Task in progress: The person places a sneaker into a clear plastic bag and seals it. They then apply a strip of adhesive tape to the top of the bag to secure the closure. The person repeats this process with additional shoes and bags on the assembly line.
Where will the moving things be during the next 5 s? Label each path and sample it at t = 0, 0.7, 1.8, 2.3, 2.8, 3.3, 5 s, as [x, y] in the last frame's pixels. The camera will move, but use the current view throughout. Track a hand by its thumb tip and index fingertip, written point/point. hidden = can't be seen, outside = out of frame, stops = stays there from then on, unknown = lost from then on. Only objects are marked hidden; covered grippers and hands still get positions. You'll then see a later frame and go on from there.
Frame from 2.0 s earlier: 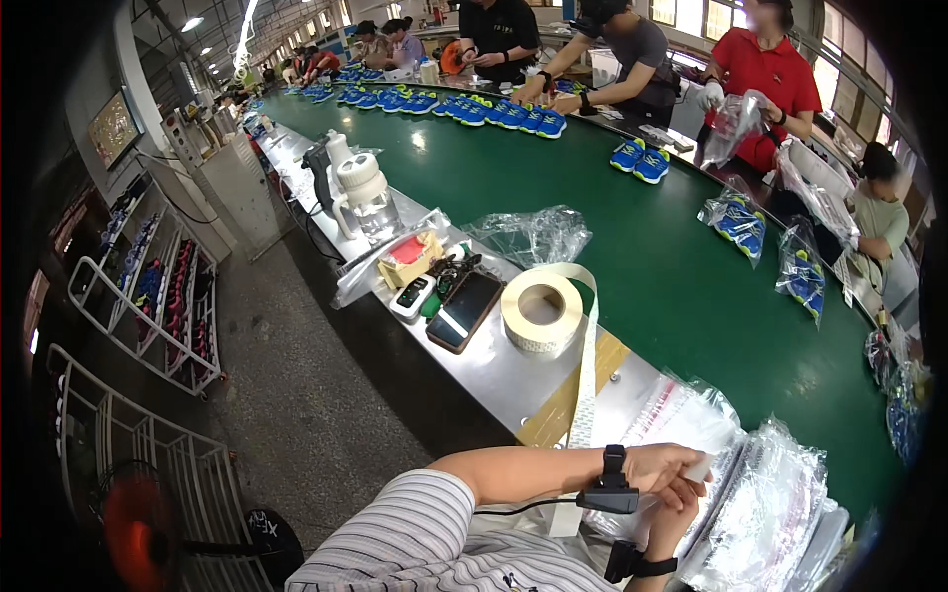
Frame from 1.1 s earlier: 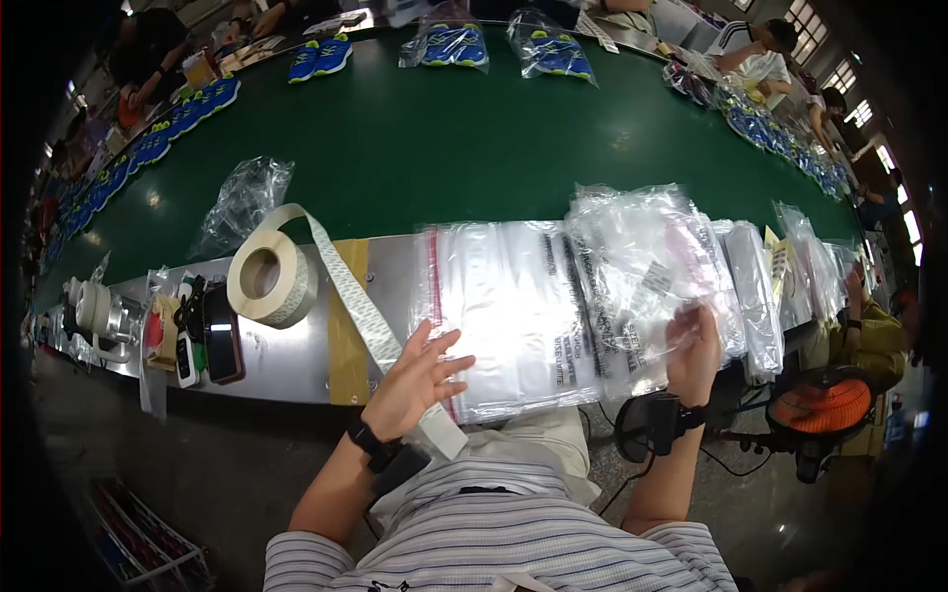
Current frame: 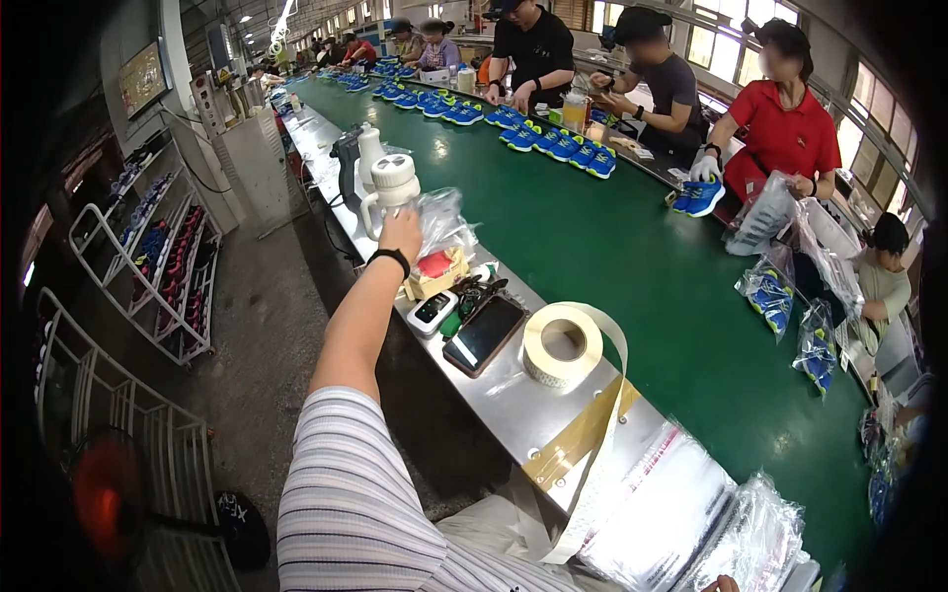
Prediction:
crumpled clear plastic bag: [437, 221] [417, 234] [478, 257] stops
strip of white labels trailing from a roll: [607, 444] [607, 444] [607, 439] [609, 436] [609, 436] [609, 436] [578, 474]
clear plastic bag with red seal strip: [659, 511] [659, 511] [659, 511] [659, 511] [660, 504] [659, 506] [735, 566]
left hand: [417, 235]/[413, 231] [389, 228]/[380, 232] [578, 531]/[586, 515] [593, 553]/[620, 519] [579, 556]/[612, 513] [564, 549]/[600, 511] [554, 514]/[556, 522]
right hand: [719, 582]/[722, 578] [712, 579]/[718, 573] [583, 525]/[590, 524] [635, 515]/[649, 520] [628, 505]/[648, 511] [635, 505]/[652, 508] [645, 576]/[651, 564]

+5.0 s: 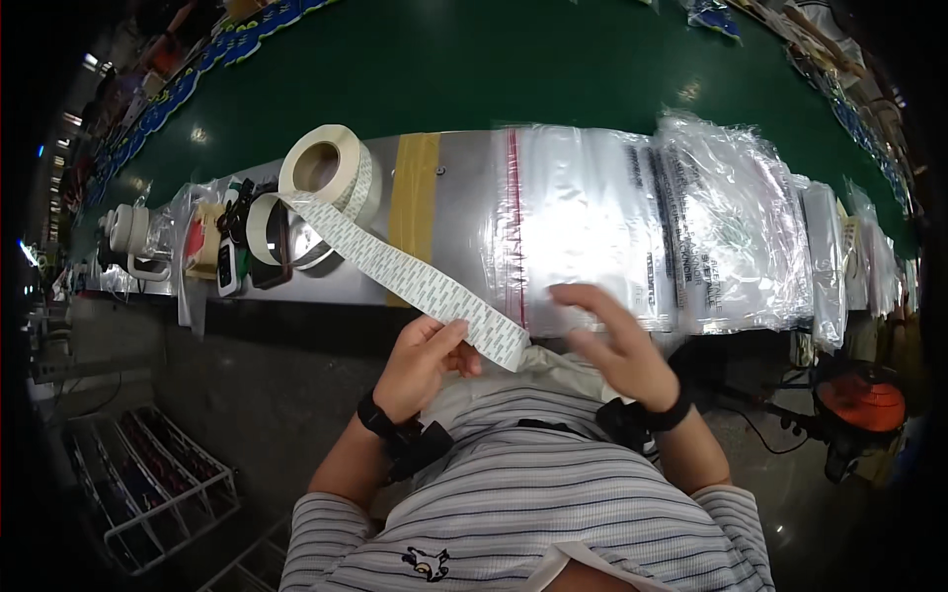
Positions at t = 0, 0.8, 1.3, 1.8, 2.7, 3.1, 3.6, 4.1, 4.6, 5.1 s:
strip of white labels trailing from a roll: [407, 277] [433, 219] [408, 222] [408, 222] [408, 222] [408, 222] [408, 222] [408, 222] [404, 220] [397, 190]
clear plastic bag with red seal strip: [578, 229] [578, 229] [577, 217] [581, 215] [591, 217] [591, 218] [597, 220] [733, 225] stops
small white label: hidden [478, 294] [505, 283] [528, 274] hidden hidden hidden hidden hidden hidden
small white label: hidden hidden hidden hidden hidden hidden hidden hidden [481, 311] [443, 257]
left hand: [457, 325]/[473, 327] [461, 288]/[475, 276] [543, 342]/[525, 264] [535, 270]/[527, 244] [460, 257]/[506, 279] [536, 273]/[545, 286] [544, 313]/[553, 265] [470, 351]/[470, 365] [465, 322]/[462, 324] [425, 253]/[428, 249]
right hand: [617, 317]/[612, 298] [518, 316]/[527, 315] [580, 230]/[592, 225] [608, 238]/[612, 240] [585, 266]/[591, 244] [629, 249]/[642, 259] [671, 216]/[660, 226] [754, 295]/[763, 284] [503, 319]/[507, 316] [496, 288]/[508, 288]

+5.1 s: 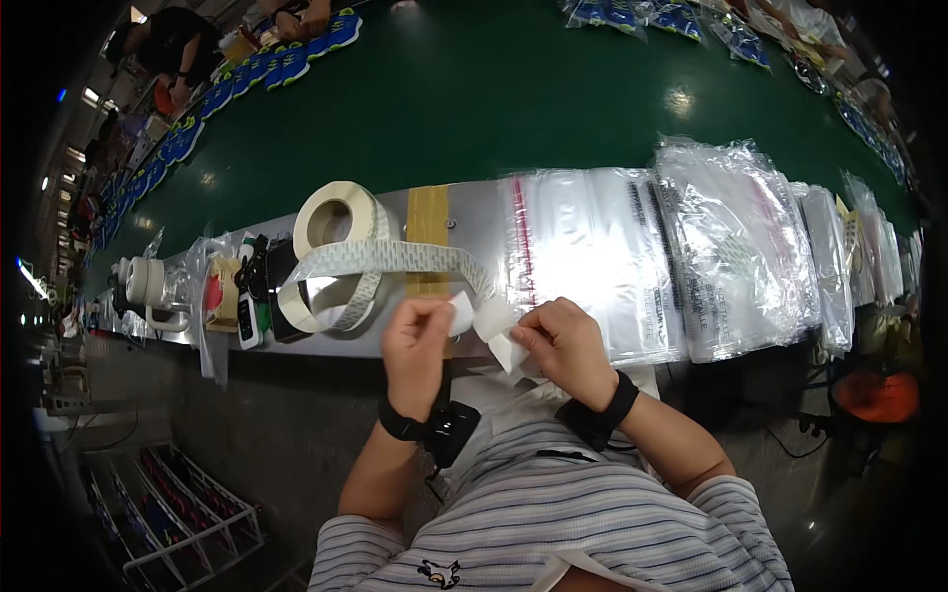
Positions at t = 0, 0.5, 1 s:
strip of white labels trailing from a roll: [415, 258] [416, 279] [416, 279]
small white label: [461, 312] [534, 297] [608, 282]
left hand: [444, 310]/[446, 305] [551, 366]/[541, 309] [590, 263]/[620, 283]
right hand: [513, 337]/[525, 335] [575, 278]/[590, 273] [594, 276]/[593, 278]

